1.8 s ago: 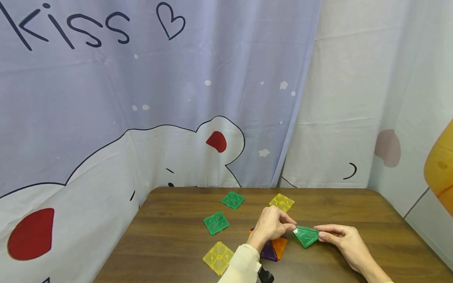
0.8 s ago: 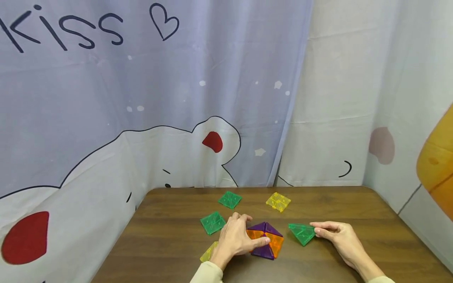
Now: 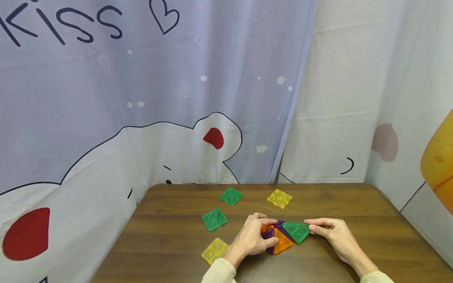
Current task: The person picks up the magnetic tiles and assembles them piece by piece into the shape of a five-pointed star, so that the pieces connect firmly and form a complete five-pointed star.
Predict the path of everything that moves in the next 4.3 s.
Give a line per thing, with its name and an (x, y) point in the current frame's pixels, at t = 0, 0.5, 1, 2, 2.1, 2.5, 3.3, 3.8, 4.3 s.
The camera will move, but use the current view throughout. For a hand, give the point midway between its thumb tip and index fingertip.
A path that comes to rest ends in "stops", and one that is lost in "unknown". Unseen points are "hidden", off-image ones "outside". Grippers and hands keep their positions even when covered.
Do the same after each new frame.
left hand: (274, 230) (276, 230) (275, 230) (270, 233) (270, 232) (262, 211) (265, 203) stops
right hand: (303, 222) (300, 223) (299, 226) (306, 204) (304, 202) (299, 197) (291, 197) (287, 200) (284, 202)

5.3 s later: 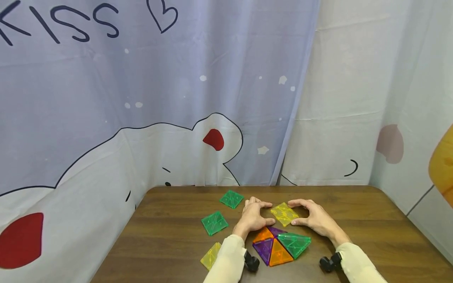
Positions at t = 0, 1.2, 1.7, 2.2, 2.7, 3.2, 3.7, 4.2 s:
purple and orange magnetic tile pyramid: (273, 246) (273, 246) (273, 246) (273, 246) (273, 246) (274, 245) (269, 240) (269, 232)
left hand: (270, 211) (273, 212) (273, 211) (275, 210) (267, 211) (270, 240) (264, 235) (265, 228)
right hand: (286, 210) (289, 210) (290, 210) (291, 207) (291, 208) (292, 208) (292, 209) (297, 209)

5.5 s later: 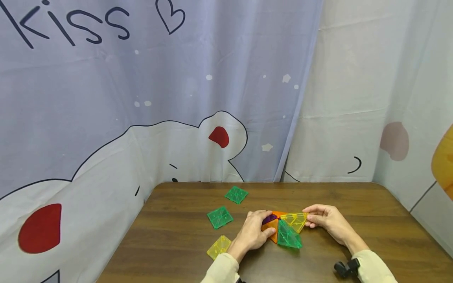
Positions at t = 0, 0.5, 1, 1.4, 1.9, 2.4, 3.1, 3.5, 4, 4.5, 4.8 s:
green magnetic tile pair: (287, 236) (288, 236) (293, 235) (294, 235) (294, 235) (294, 235) (294, 235) (294, 236) (294, 235) (296, 232) (299, 232)
green magnetic tile pair: (236, 195) (236, 195) (236, 195) (236, 195) (236, 195) (236, 195) (238, 196) (244, 207) (245, 213) (247, 219) (245, 218)
left hand: (270, 219) (275, 221) (276, 226) (275, 227) (253, 206) (227, 195) (233, 197) (237, 206) (242, 212) (242, 217) (240, 215)
right hand: (302, 213) (302, 214) (301, 210) (302, 209) (304, 203) (304, 202) (298, 209) (298, 210) (298, 209) (298, 201) (285, 191)

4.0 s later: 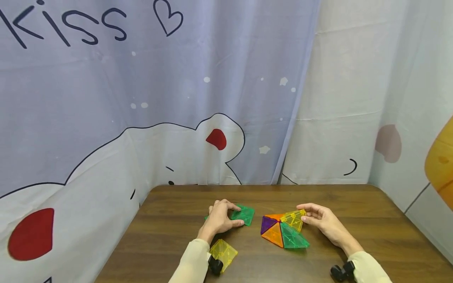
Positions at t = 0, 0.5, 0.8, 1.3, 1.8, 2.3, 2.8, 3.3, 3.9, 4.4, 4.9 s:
left hand: (240, 215) (240, 220) (237, 217) (230, 216) (229, 217) (231, 218) (234, 211) (231, 210) stops
right hand: (296, 211) (295, 203) (283, 194) (244, 209) (241, 220) (241, 218) (245, 211) (246, 214) (251, 211) (294, 214) (295, 229)

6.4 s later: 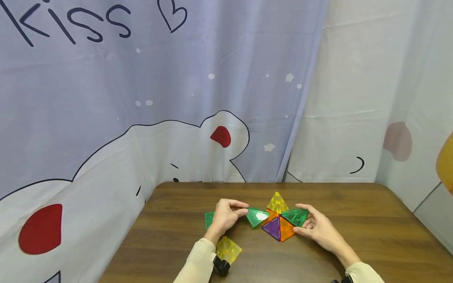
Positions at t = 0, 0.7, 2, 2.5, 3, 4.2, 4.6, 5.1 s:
purple and orange magnetic tile pyramid: (277, 226) (276, 226) (279, 217) stops
yellow magnetic tile pair: (277, 204) (275, 203) (285, 199) stops
green magnetic tile pair: (256, 216) (259, 215) (266, 202) (267, 199) stops
green magnetic tile pair: (210, 220) (210, 220) (210, 220) (210, 220) (223, 223) (236, 222) (239, 223) (239, 226)
left hand: (246, 208) (250, 208) (248, 206) (214, 208) (219, 213) (228, 221) stops
right hand: (291, 216) (288, 217) (293, 213) (293, 215) (298, 203) (244, 221) stops

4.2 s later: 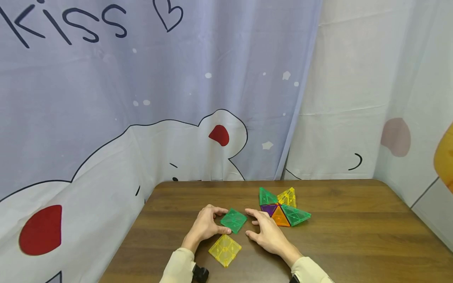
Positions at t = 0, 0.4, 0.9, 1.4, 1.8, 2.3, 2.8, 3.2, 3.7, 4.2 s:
purple and orange magnetic tile pyramid: (277, 214) (277, 214) (277, 214) (277, 214) (277, 214) (277, 214) (277, 214) (277, 214) (271, 217) (267, 218)
green magnetic tile pair: (294, 215) (294, 215) (294, 215) (294, 215) (294, 215) (294, 215) (294, 215) (294, 215) (290, 222) (283, 225)
yellow magnetic tile pair: (287, 197) (287, 197) (287, 197) (287, 197) (287, 197) (287, 197) (287, 197) (287, 197) (290, 205) (288, 208)
green magnetic tile pair: (234, 221) (237, 222) (238, 224) (238, 222) (237, 221) (235, 220) (233, 219) (233, 219) (238, 219) (251, 211)
left hand: (228, 220) (228, 221) (228, 222) (228, 216) (226, 213) (224, 212) (223, 214) (222, 214) (226, 212) (240, 206)
right hand: (243, 219) (242, 220) (243, 220) (244, 216) (244, 217) (255, 207) (300, 187) (291, 192) (292, 197) (290, 203)

